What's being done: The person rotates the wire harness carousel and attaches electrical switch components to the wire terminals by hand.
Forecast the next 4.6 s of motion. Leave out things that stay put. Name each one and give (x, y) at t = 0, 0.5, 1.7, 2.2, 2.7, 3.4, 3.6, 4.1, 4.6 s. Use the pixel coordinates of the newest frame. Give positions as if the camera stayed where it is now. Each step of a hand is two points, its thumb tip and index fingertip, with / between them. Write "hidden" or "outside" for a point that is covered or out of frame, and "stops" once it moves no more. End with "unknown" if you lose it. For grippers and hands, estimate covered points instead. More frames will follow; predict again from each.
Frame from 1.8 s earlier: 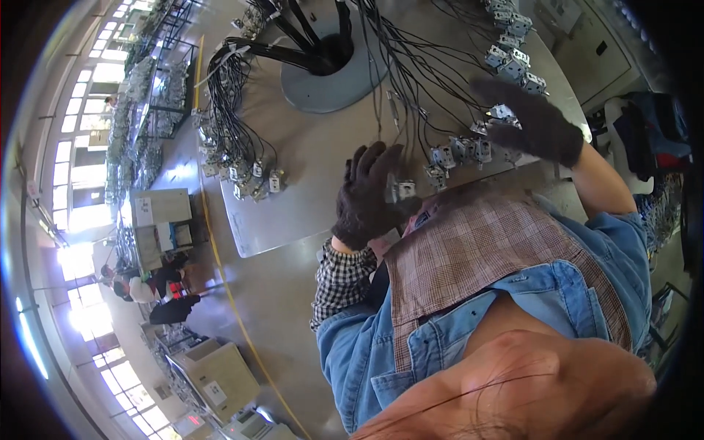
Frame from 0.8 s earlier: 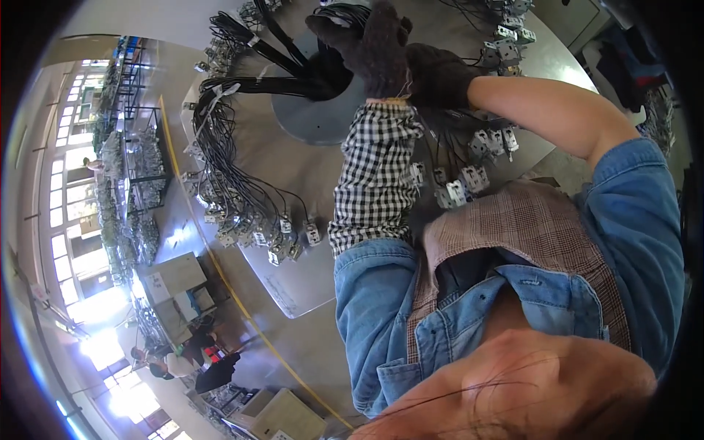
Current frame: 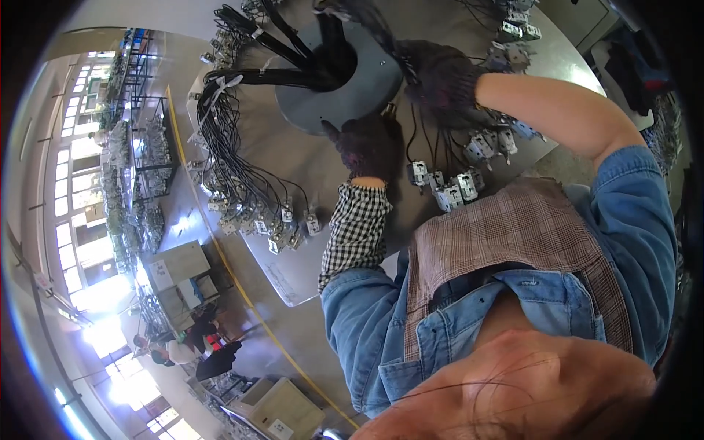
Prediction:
black wire bundle with metal switches: (435, 115) (419, 102) (463, 80) (457, 83) (453, 82) (453, 85) (449, 85) (449, 82) (456, 81)
left hand: (391, 120)/(378, 117) (460, 190)/(436, 148) (494, 204)/(477, 164) (459, 195)/(464, 168) (454, 191)/(450, 155) (433, 200)/(432, 155) (427, 190)/(431, 148) (443, 193)/(441, 153) (441, 199)/(438, 145)
right hand: (405, 90)/(396, 45) (392, 79)/(373, 38) (478, 163)/(470, 141) (481, 190)/(471, 164) (454, 197)/(454, 164) (441, 192)/(436, 152) (436, 192)/(435, 150) (440, 188)/(433, 157) (513, 179)/(518, 122)

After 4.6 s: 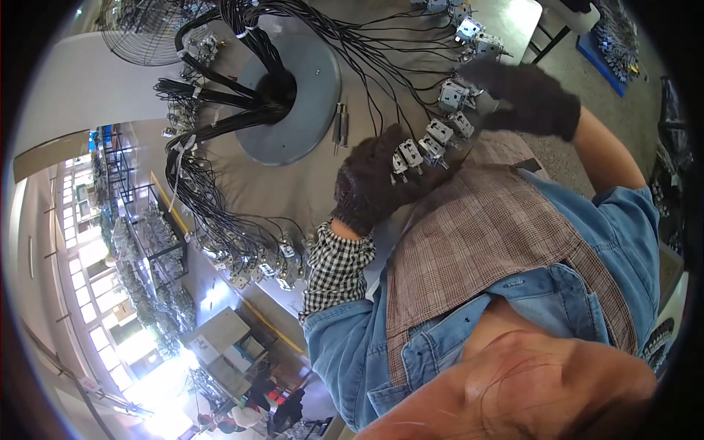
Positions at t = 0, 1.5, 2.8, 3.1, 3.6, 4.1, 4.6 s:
black wire bundle with metal switches: (385, 60) (371, 54) (380, 65) (379, 65) (381, 66) (379, 76) (378, 75)
left hand: (424, 179)/(397, 128) (473, 118)/(446, 82) (481, 118)/(450, 81) (485, 118)/(451, 86) (498, 112)/(459, 88) (483, 133)/(440, 115) (479, 139)/(438, 123)
right hand: (485, 127)/(462, 69) (471, 28)/(446, 10) (469, 77)/(450, 75) (465, 83)/(446, 75) (461, 74)/(439, 70) (476, 137)/(443, 94) (459, 120)/(439, 107)

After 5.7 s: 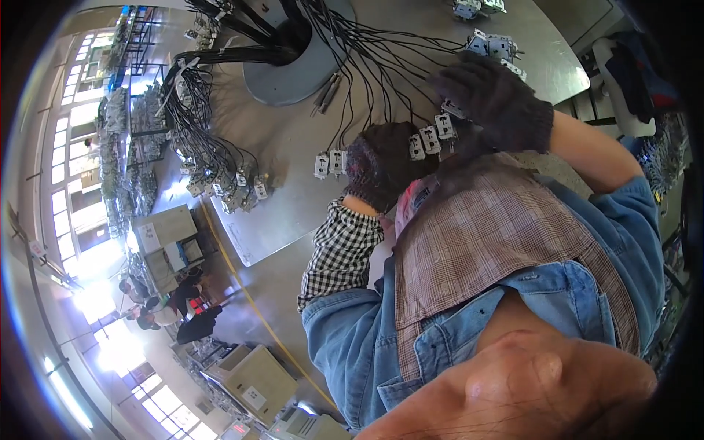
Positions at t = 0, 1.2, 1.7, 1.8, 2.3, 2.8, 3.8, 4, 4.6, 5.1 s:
black wire bundle with metal switches: (376, 64) (378, 65) (373, 74) (375, 73) (373, 81) (369, 89) (378, 84) (381, 76) (380, 89) (375, 94)
left hand: (436, 163)/(410, 135) (468, 153)/(442, 124) (470, 154)/(436, 112) (478, 147)/(441, 100) (485, 132)/(454, 101) (489, 125)/(456, 98) (474, 139)/(441, 116) (501, 133)/(462, 97) (509, 109)/(470, 85) (513, 96)/(468, 80)
right hand: (460, 131)/(431, 78) (474, 115)/(458, 97) (518, 95)/(507, 42) (506, 95)/(495, 50) (487, 106)/(471, 73) (476, 112)/(455, 85) (509, 117)/(466, 54) (502, 100)/(471, 57) (503, 86)/(481, 67) (482, 77)/(454, 64)

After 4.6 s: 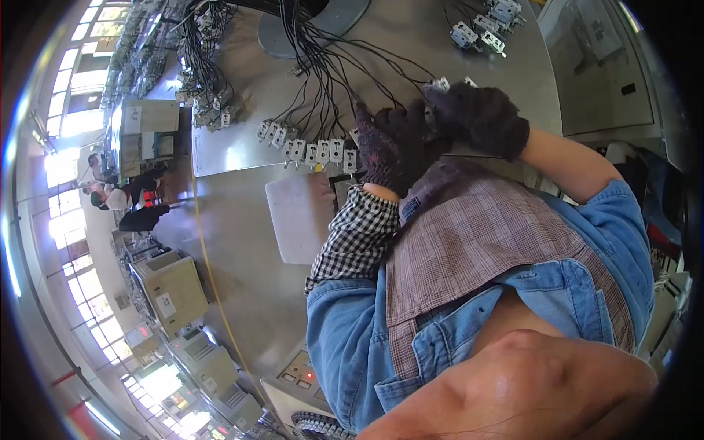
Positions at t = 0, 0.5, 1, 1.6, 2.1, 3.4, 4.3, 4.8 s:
black wire bundle with metal switches: (332, 79) (332, 81) (336, 81) (332, 88) (336, 89) (271, 99) (243, 118) (236, 113)
black wire bundle with metal switches: (482, 18) (482, 18) (482, 18) (482, 18) (482, 18) (482, 18) (482, 18) (437, 69)
thick black wire bundle with metal switches: (204, 68) (204, 68) (204, 68) (204, 68) (204, 68) (204, 68) (220, 53) hidden
left hand: (447, 140)/(419, 105) (458, 131)/(420, 100) (449, 141)/(422, 118) (449, 153)/(419, 129) (430, 172)/(401, 136) (273, 49)/(261, 45) (247, 101)/(241, 92) (232, 87)/(222, 72)
right hand: (449, 119)/(431, 93) (440, 103)/(420, 82) (439, 133)/(429, 97) (448, 156)/(408, 119) (445, 165)/(417, 120) (254, 25)/(244, 6) (236, 9)/outside outside

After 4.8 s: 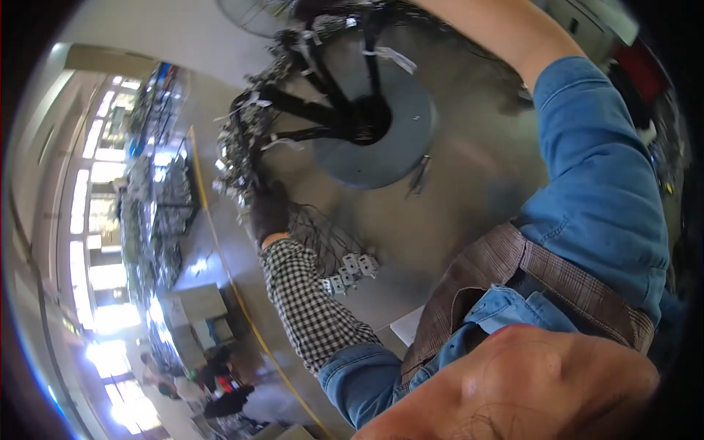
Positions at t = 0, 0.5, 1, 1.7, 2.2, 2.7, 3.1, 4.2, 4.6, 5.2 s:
black wire bundle with metal switches: (292, 214) (286, 206) (313, 230) stops
black wire bundle with metal switches: (468, 38) (469, 65) (447, 68) (446, 84) (450, 89) (452, 93) (448, 87) (443, 120) (438, 126) (449, 120)
left hand: (275, 180)/(254, 173) (274, 170)/(252, 166) (490, 190)/(453, 150) (533, 179)/(506, 145) (529, 185)/(505, 149) (528, 178)/(505, 153) (524, 179)/(502, 154) (561, 165)/(531, 137) (546, 157)/(525, 151) (559, 165)/(535, 135)
right hand: (297, 11)/outside (385, 40)/(377, 36) (519, 93)/(487, 46) (533, 145)/(521, 126) (525, 156)/(501, 146) (525, 159)/(504, 151) (520, 163)/(498, 149) (551, 139)/(533, 108) (541, 161)/(516, 141) (548, 106)/(526, 89)

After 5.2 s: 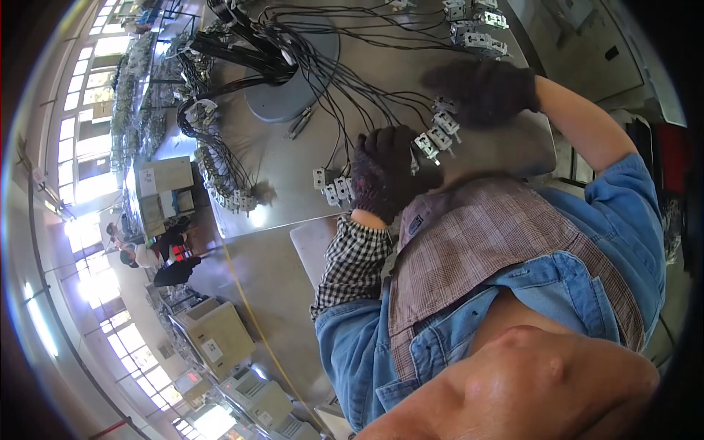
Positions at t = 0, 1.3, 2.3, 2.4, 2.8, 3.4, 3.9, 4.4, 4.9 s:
black wire bundle with metal switches: (352, 86) (351, 100) (351, 105) (350, 105) (348, 106) (350, 102) (348, 106) (352, 98) (353, 99)
left hand: (435, 173)/(412, 133) (470, 144)/(457, 116) (464, 139)/(468, 118) (463, 138)/(466, 118) (470, 143)/(459, 115) (475, 140)/(448, 110) (466, 138)/(447, 114) (476, 144)/(446, 103) (482, 125)/(455, 94)
right hand: (455, 107)/(428, 81) (489, 110)/(465, 84) (497, 134)/(450, 92) (496, 137)/(451, 91) (489, 140)/(449, 92) (476, 145)/(447, 95) (465, 133)/(443, 100) (491, 70)/(472, 42) (477, 13)/outside

